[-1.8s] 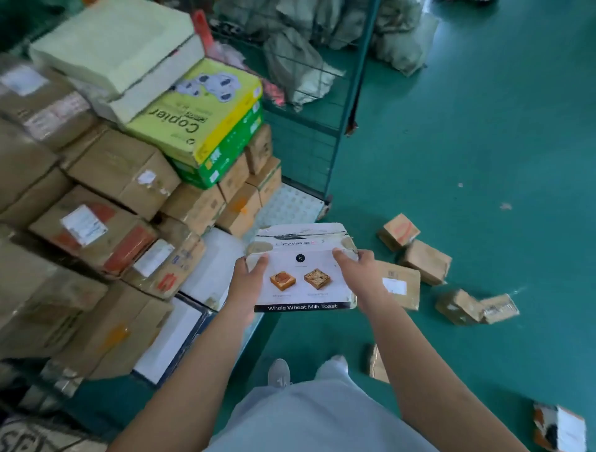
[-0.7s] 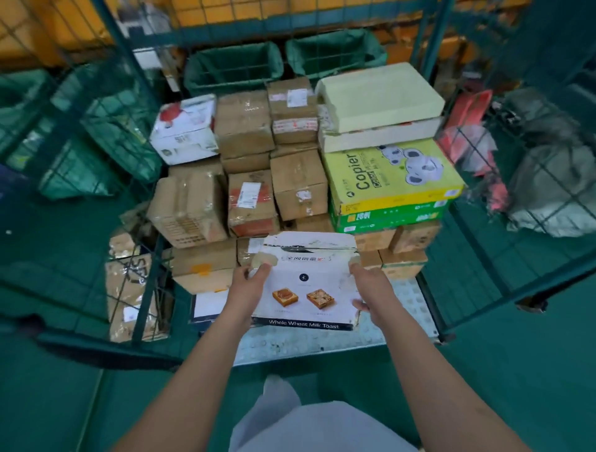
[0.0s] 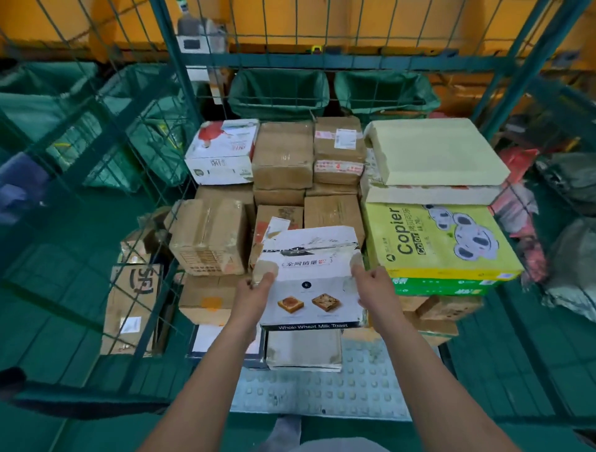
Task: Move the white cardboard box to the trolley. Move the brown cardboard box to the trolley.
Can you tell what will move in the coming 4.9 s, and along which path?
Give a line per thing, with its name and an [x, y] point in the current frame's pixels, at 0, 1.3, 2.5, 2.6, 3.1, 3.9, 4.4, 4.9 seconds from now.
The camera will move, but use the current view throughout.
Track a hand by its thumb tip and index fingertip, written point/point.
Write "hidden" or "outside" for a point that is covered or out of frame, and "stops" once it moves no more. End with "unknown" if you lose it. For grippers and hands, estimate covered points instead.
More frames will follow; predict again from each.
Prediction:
white toast cardboard box: [309, 278] [268, 200] [272, 208] [272, 208] [275, 214] [275, 214] hidden hidden
left hand: [270, 269]/[255, 275] [240, 213]/[229, 214] [243, 223]/[241, 208] [241, 225]/[241, 209] [245, 257]/[237, 253] outside outside unknown
right hand: [355, 259]/[367, 280] [302, 195]/[300, 210] [298, 215]/[307, 216] [296, 213]/[305, 215] [295, 246]/[296, 258] [230, 431]/[234, 435] outside unknown

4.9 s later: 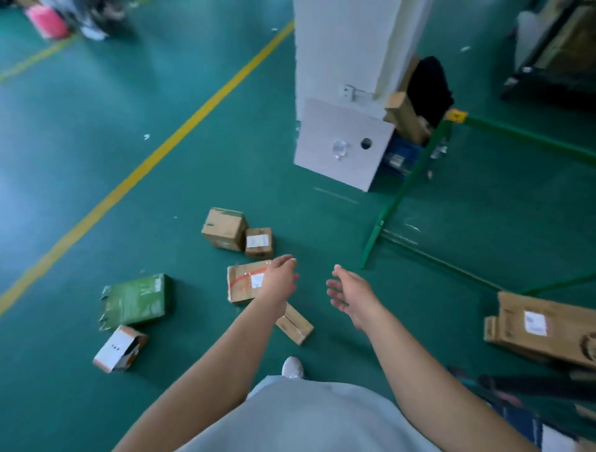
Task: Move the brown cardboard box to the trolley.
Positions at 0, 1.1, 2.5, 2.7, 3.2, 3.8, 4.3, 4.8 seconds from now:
brown cardboard box with green print: [224, 228] [224, 228] [221, 231] [221, 231] [195, 232] [148, 229] [173, 238] [228, 362]
left hand: [293, 263]/[295, 259] [228, 204]/[230, 204] [225, 232]/[225, 239] [224, 232]/[223, 238] [180, 229]/[178, 238] [116, 224]/[115, 240] [143, 227]/[139, 246] [221, 385]/[226, 415]
right hand: [335, 268]/[330, 274] [246, 186]/[246, 194] [230, 214]/[234, 210] [225, 219]/[232, 215] [186, 213]/[193, 207] [130, 200]/[136, 189] [167, 198]/[160, 186] [211, 336]/[186, 329]

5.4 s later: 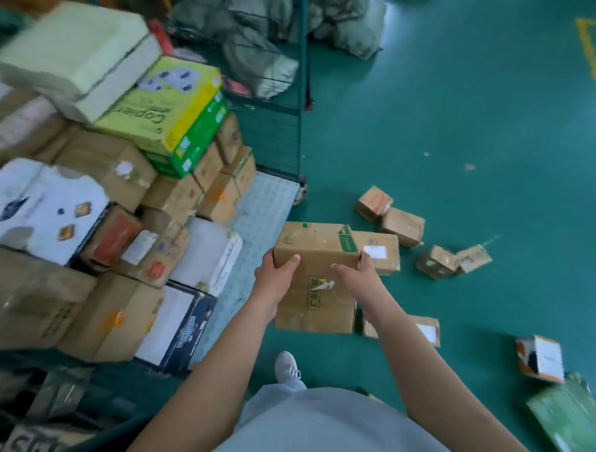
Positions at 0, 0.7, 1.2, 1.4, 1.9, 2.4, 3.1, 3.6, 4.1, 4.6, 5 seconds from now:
brown cardboard box with green print: [316, 276] [220, 228] [195, 178] [166, 163] [77, 112] [37, 111] [30, 106] [30, 106] [35, 110] [38, 123] [41, 123]
left hand: [298, 251]/[281, 249] [183, 206]/[175, 221] [163, 161]/[150, 177] [137, 147]/[125, 177] [59, 120]/[81, 139] [38, 133]/[47, 150] [10, 120]/[36, 138] outside/[33, 144] [10, 78]/[13, 115] [12, 118]/[11, 134] [18, 115]/[13, 138]
right hand: [334, 264]/[350, 255] [225, 202]/[233, 191] [197, 144]/[202, 128] [170, 133]/[169, 112] [77, 96]/[51, 67] [46, 104]/[10, 80] [47, 120]/[4, 93] [32, 124]/outside [55, 85]/[84, 90] [54, 95]/[72, 100] [56, 94]/[80, 99]

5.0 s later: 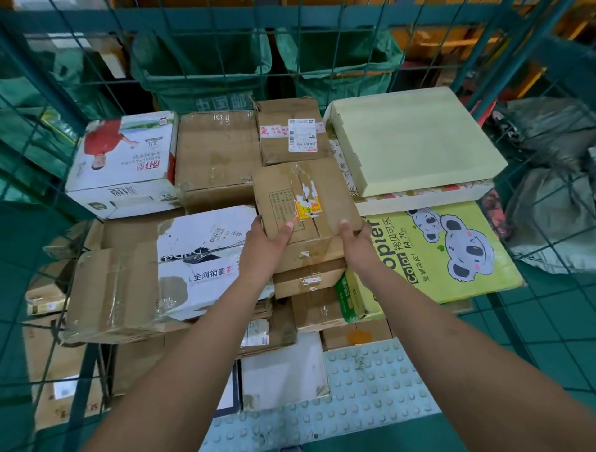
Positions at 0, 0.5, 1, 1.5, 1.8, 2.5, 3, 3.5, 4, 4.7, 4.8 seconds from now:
left hand: [292, 219]/[271, 216] [308, 293]/[313, 303] outside outside outside outside outside outside outside outside outside
right hand: [344, 217]/[359, 222] [388, 308]/[381, 316] outside outside outside outside outside outside outside outside outside

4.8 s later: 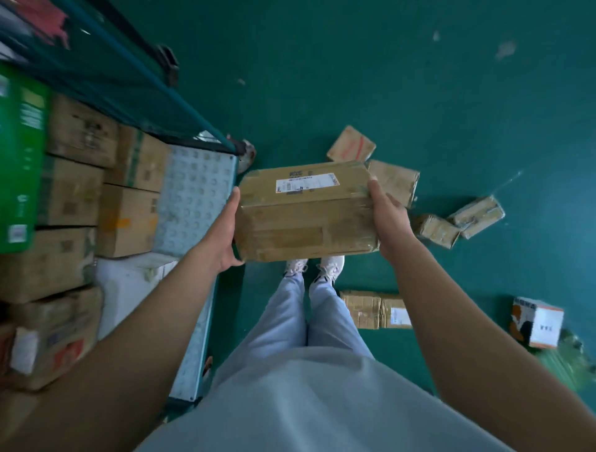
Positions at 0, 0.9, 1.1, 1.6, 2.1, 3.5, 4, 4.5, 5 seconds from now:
brown cardboard box with white label: [306, 212] [86, 225] [26, 219] outside outside outside outside hidden hidden
left hand: [240, 188]/[256, 210] outside outside outside outside outside outside outside outside
right hand: [369, 176]/[360, 196] outside/[71, 155] outside outside outside outside outside outside outside

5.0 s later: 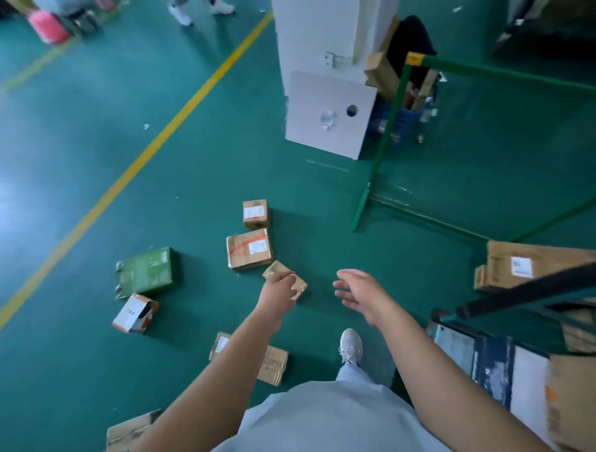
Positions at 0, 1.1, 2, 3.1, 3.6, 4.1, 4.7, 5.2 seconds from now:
brown cardboard box with red stripe: [250, 250] [250, 250] [250, 250] [247, 246] [228, 216] [252, 177] [358, 205] [378, 230]
left hand: [292, 284]/[299, 278] [238, 220]/[240, 219] [214, 221]/[217, 223] [232, 258]/[229, 263] [203, 218]/[202, 225] [219, 163]/[218, 173] [334, 180]/[328, 185] [363, 193]/[357, 194]
right hand: [339, 275]/[335, 275] [274, 196]/[273, 201] [249, 209]/[252, 215] [263, 242]/[267, 244] [238, 201]/[251, 203] [268, 162]/[269, 171] [392, 217]/[386, 224] [412, 263]/[398, 264]

